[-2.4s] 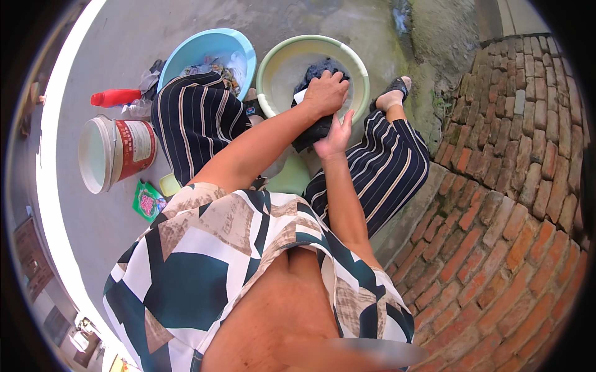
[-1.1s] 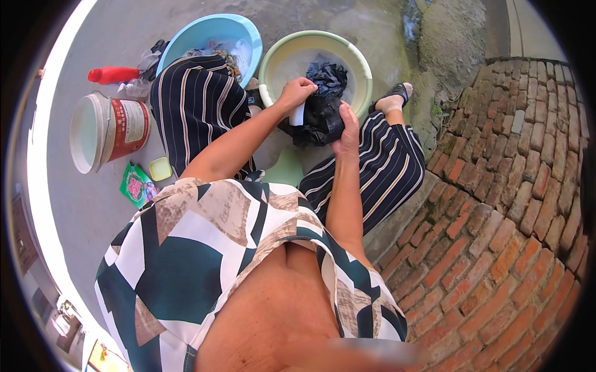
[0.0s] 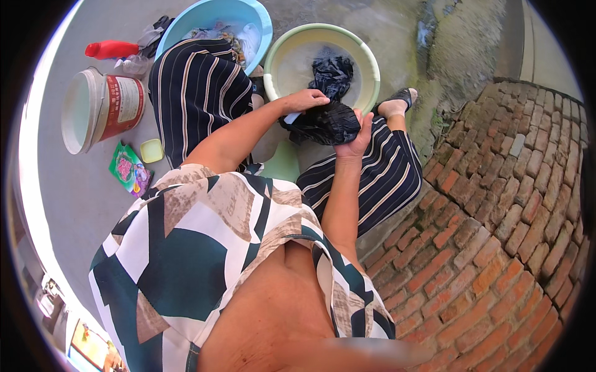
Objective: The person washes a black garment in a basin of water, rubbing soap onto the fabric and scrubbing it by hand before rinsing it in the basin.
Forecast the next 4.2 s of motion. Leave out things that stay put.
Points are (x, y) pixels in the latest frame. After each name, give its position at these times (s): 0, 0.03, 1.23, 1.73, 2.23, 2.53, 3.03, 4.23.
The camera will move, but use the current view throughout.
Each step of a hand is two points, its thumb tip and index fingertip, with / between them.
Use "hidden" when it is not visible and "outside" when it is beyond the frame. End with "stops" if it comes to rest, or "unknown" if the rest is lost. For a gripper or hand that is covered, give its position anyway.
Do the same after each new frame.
black garment: (328, 115) (328, 114) (317, 86) (322, 87) (318, 116) (328, 110) (332, 101) (326, 105)
white soap bar: (292, 118) (290, 117) (347, 103) (354, 113) (310, 106) (320, 106) hidden (303, 108)
left hand: (328, 101)/(324, 103) (326, 101)/(322, 102) (350, 107)/(342, 92) (351, 132)/(352, 109) (318, 114)/(314, 111) (316, 111)/(329, 99) (318, 114)/(326, 106) (312, 104)/(313, 96)
right hand: (372, 112)/(356, 122) (372, 112)/(357, 121) (364, 116)/(344, 94) (352, 115)/(341, 103) (352, 106)/(336, 112) (351, 112)/(347, 102) (346, 105)/(340, 102) (358, 108)/(346, 98)

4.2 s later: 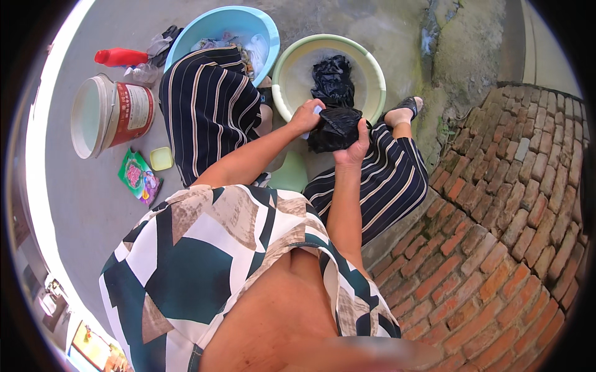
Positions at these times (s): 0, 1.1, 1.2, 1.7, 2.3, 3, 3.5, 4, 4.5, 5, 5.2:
black garment: (334, 116) (334, 115) (336, 113) (338, 123) (330, 104) (345, 110) (333, 98) (337, 101) (319, 96) (325, 113) (328, 115)
white soap bar: (312, 119) (305, 137) (310, 129) (304, 142) (297, 101) (292, 96) (288, 93) (285, 98) (282, 104) (266, 145) (274, 154)
left hand: (321, 115)/(322, 107) (324, 105)/(323, 109) (328, 95)/(327, 96) (330, 123)/(332, 119) (312, 78)/(311, 71) (310, 123)/(312, 115) (290, 57)/(289, 61) (273, 59)/(271, 56) (287, 67)/(284, 70) (298, 120)/(290, 115) (305, 134)/(298, 132)
right hand: (366, 119)/(354, 110) (368, 120)/(350, 111) (371, 119)/(353, 115) (377, 120)/(365, 125) (341, 127)/(348, 103) (376, 121)/(371, 109) (381, 120)/(394, 114) (403, 117)/(403, 119) (372, 122)/(373, 120) (355, 111)/(335, 97) (340, 112)/(331, 101)

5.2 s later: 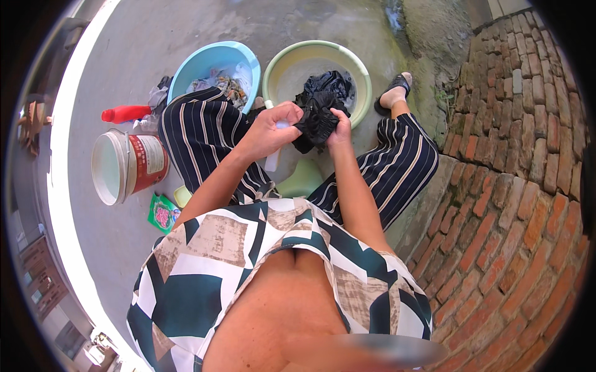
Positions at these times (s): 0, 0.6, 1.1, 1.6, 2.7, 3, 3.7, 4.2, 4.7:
black garment: (319, 112) (329, 105) (323, 125) (318, 129) (316, 99) (327, 103) (313, 113) (325, 109) (334, 115)
white soap bar: (274, 156) (307, 134) (308, 139) hidden (317, 123) (315, 129) (303, 148) (257, 107) (327, 106)
left hand: (296, 131)/(289, 130) (317, 137)/(317, 128) (326, 104)/(324, 104) (321, 76)/(320, 76) (326, 93)/(332, 78) (341, 108)/(347, 87) (322, 115)/(331, 115) (271, 97)/(268, 87) (330, 105)/(326, 96)
right hand: (333, 108)/(322, 101) (339, 105)/(330, 97) (340, 108)/(327, 106) (325, 110)/(319, 110) (337, 155)/(331, 151) (345, 106)/(332, 93) (339, 113)/(320, 106) (349, 108)/(332, 97) (332, 116)/(319, 102)

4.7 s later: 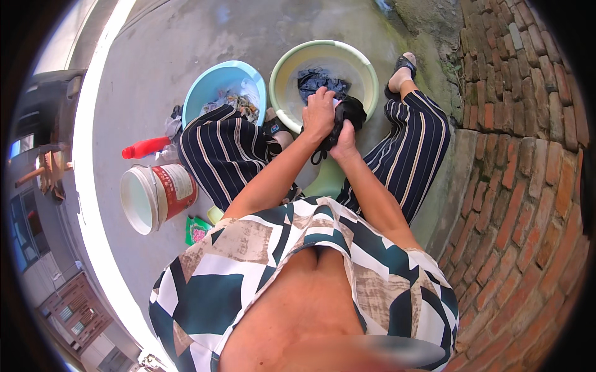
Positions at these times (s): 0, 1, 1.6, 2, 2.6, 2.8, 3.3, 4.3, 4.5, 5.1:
black garment: (345, 112) (336, 116) (335, 110) (329, 94) (335, 108) (334, 105) (333, 102) (324, 116) (326, 117) (341, 118)
white soap bar: (335, 104) (320, 149) (322, 109) (348, 122) (313, 141) (314, 137) (308, 143) (296, 154) (306, 158) (327, 159)
left hand: (337, 102)/(332, 94) (318, 113)/(336, 117) (324, 116)/(322, 100) (351, 120)/(349, 106) (323, 111)/(323, 110) (321, 118)/(317, 107) (327, 130)/(330, 124) (305, 114)/(321, 126) (321, 127)/(328, 130) (345, 135)/(351, 126)
right hand: (343, 112)/(327, 102) (342, 107)/(329, 104) (339, 109)/(325, 104) (344, 108)/(331, 103) (349, 101)/(333, 96) (341, 105)/(333, 100) (344, 102)/(327, 106) (316, 127)/(328, 133) (321, 137)/(336, 138) (354, 101)/(360, 104)

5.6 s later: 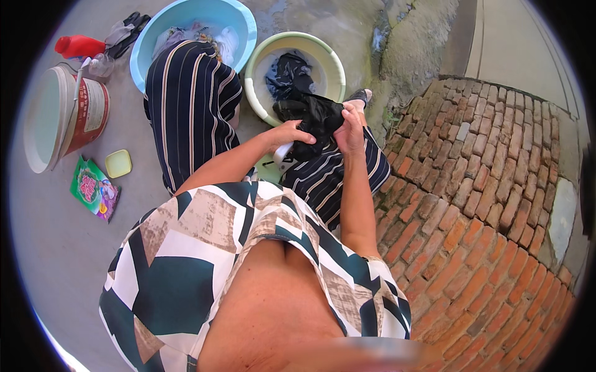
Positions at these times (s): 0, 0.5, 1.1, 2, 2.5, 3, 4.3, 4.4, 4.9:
black garment: (310, 115) (309, 118) (309, 120) (309, 114) (307, 110) (297, 105) (295, 126) (297, 125) (321, 103)
white soap bar: (283, 151) (284, 153) (284, 152) (285, 151) (286, 146) (276, 140) (305, 107) (296, 109) (297, 105)
left hand: (313, 141)/(318, 131) (313, 147)/(318, 136) (314, 145)/(319, 135) (315, 140)/(321, 130) (316, 133)/(322, 126) (303, 124)/(298, 115) (308, 107)/(315, 93) (307, 115)/(310, 104) (287, 82)/(292, 81)
right hand: (344, 111)/(342, 103) (330, 126)/(326, 119) (329, 119)/(329, 114) (338, 112)/(338, 106) (340, 114)/(336, 105) (330, 121)/(305, 118) (294, 138)/(292, 128) (298, 140)/(298, 131) (358, 120)/(351, 88)

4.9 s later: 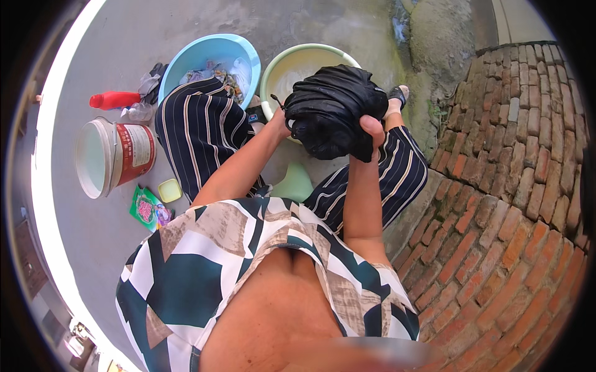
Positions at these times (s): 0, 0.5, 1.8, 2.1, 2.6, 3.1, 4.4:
black garment: (333, 110) (333, 116) (319, 102) (320, 111) (313, 109) (340, 113) (324, 97)
white soap bar: (317, 118) (314, 113) (295, 116) (294, 124) (276, 111) (334, 105) (292, 117)
left hand: (303, 96)/(309, 94) (324, 104)/(324, 89) (322, 102)/(310, 89) (316, 104)/(314, 100) (299, 71)/(299, 77) (345, 104)/(344, 90) (293, 81)/(311, 80)
right hand: (361, 119)/(348, 85) (343, 104)/(338, 99) (332, 100)/(330, 97) (328, 100)/(336, 98) (340, 100)/(322, 87) (352, 108)/(339, 94) (358, 99)/(343, 86)

